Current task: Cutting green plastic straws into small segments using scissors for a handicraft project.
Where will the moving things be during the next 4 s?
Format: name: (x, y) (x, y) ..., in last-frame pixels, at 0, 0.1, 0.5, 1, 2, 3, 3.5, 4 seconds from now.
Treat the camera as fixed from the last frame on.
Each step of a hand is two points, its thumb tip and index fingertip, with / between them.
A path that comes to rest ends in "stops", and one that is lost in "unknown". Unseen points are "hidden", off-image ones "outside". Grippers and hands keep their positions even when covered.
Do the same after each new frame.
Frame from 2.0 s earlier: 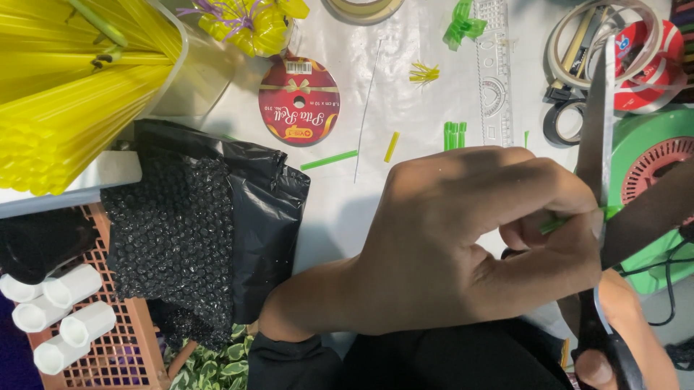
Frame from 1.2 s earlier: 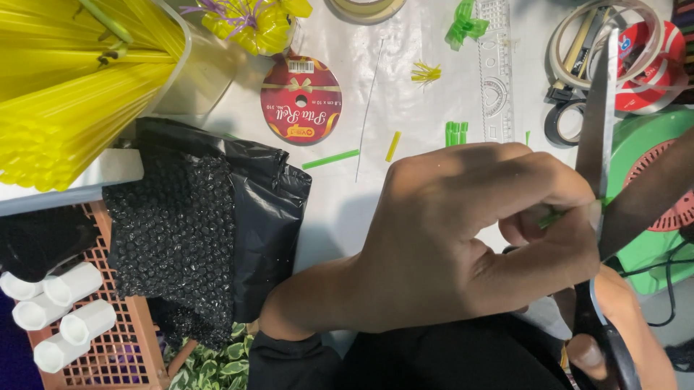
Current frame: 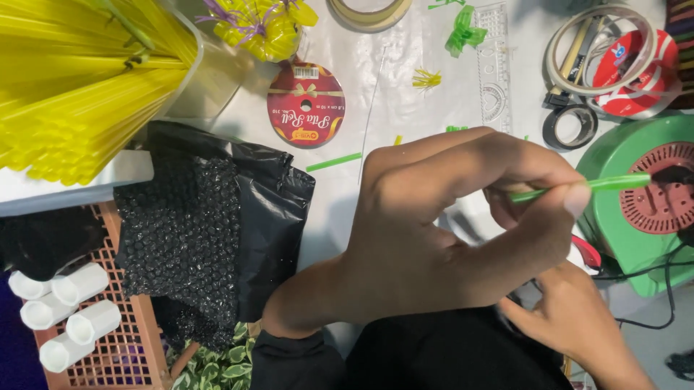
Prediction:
black-handled scissors: (477, 241) (478, 247) (490, 224) stops
short green straw segment: (586, 186) (579, 186) (570, 173) (569, 126) (550, 134) (556, 180) (544, 158) (532, 170)
left hand: (569, 193)/(563, 204) (562, 193)/(560, 200) (559, 182)/(560, 185) (555, 136)/(566, 110) (565, 141)/(567, 113) (565, 142)/(579, 140) (544, 127)/(549, 131) (546, 137)/(555, 128)
right hand: (501, 299)/(518, 259) (491, 293)/(513, 255) (486, 275)/(497, 241) (576, 145)/(576, 144) (548, 140)/(547, 137) (570, 165)/(573, 163) (614, 178)/(609, 176) (569, 140)/(566, 143)

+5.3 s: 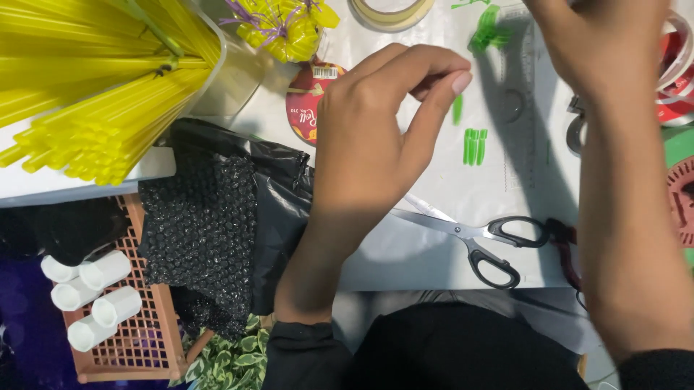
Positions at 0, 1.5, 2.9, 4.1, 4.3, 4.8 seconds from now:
short green straw segment: (458, 104) (554, 136) (582, 159) (507, 182) (501, 175) (517, 139)
left hand: (459, 78)/(465, 82) (552, 140)/(565, 120) (566, 157)/(595, 154) (500, 186)/(499, 188) (498, 183)/(496, 186) (414, 135)/(418, 126)

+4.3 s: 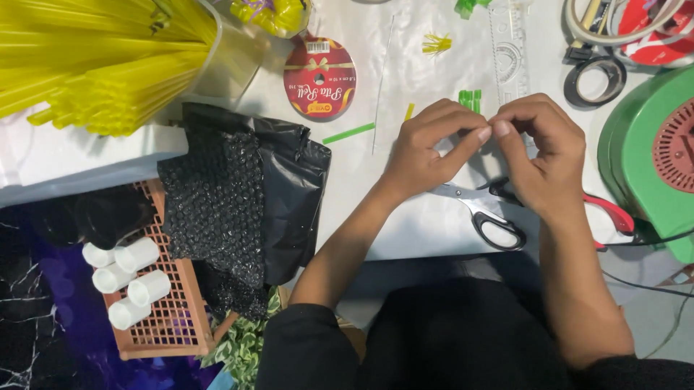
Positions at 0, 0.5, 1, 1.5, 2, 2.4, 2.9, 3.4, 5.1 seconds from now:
short green straw segment: (490, 124) (509, 90) (489, 104) (480, 103) stops
left hand: (487, 131)/(486, 135) (406, 96)/(408, 85) (404, 105)/(419, 92) (388, 65)/(390, 54) (382, 66)/(385, 54) (380, 65)/(381, 52) (382, 66)/(385, 54) (384, 66)/(390, 53) (391, 64)/(399, 50)
right hand: (501, 121)/(498, 124) (534, 94)/(523, 88) (496, 111)/(498, 117) (443, 139)/(446, 141) (500, 117)/(492, 118) (461, 111)/(470, 114) (449, 132)/(448, 137) (546, 66)/(543, 81) unknown

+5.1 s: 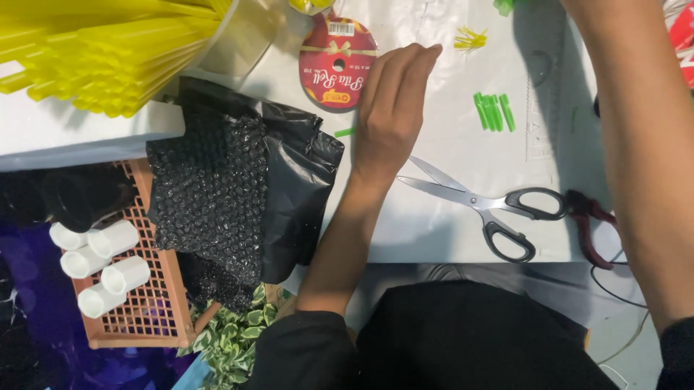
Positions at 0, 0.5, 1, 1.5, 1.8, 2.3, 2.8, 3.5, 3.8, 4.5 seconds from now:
short yellow straw segment: hidden hidden hidden (489, 127) (513, 137) (528, 148) (516, 152) (509, 154) (519, 150) (525, 134)
left hand: (422, 62)/(434, 48) (423, 61)/(434, 48) (435, 70)/(440, 58) (487, 112)/(481, 97) (517, 144)/(517, 122) (522, 161)/(540, 128) (521, 162)/(523, 154) (517, 159)/(517, 156) (520, 160)/(523, 155) (511, 149)/(522, 127)

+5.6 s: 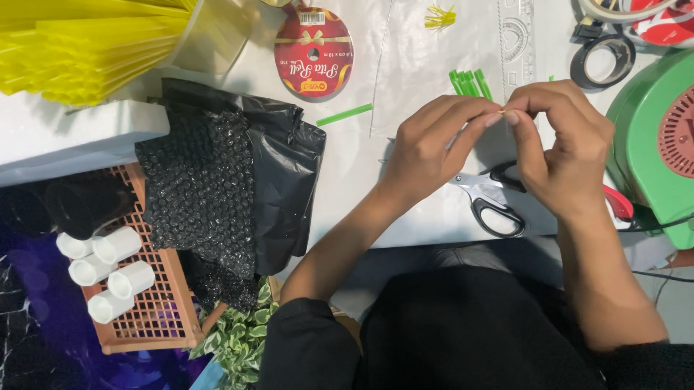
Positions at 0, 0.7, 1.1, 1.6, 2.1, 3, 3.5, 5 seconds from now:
short yellow straw segment: (503, 112) (504, 127) (505, 135) (504, 134) (503, 132) (500, 134) (495, 118) (505, 108)
left hand: (490, 119)/(496, 110) (492, 130)/(497, 134) (495, 135)/(497, 141) (493, 133)/(498, 139) (495, 136)/(499, 137) (494, 135)/(493, 140) (485, 126)/(494, 123) (494, 125)/(499, 117)
right hand: (515, 103)/(513, 110) (509, 125)/(510, 133) (511, 133)/(513, 139) (507, 130)/(505, 139) (508, 129)/(504, 139) (505, 123)/(511, 144) (501, 114)/(504, 125) (520, 96)/(520, 100)

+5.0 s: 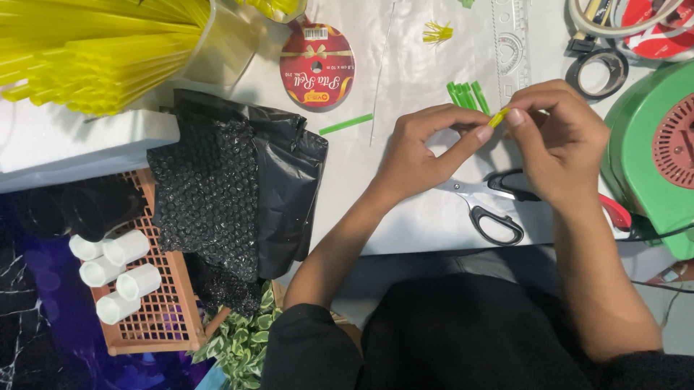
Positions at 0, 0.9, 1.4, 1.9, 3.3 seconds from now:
black-handled scissors: (461, 187) (461, 187) (461, 187) (461, 187) (484, 203)
short yellow straw segment: (499, 118) (502, 120) (489, 118) (480, 120) (442, 93)
left hand: (488, 134)/(492, 127) (486, 133)/(491, 114) (479, 125)/(475, 110) (476, 130)/(465, 101) (438, 103)/(410, 106)
right hand: (513, 107)/(514, 111) (498, 123)/(493, 120) (494, 129)/(494, 135) (490, 127)/(493, 136) (525, 255)/(534, 204)

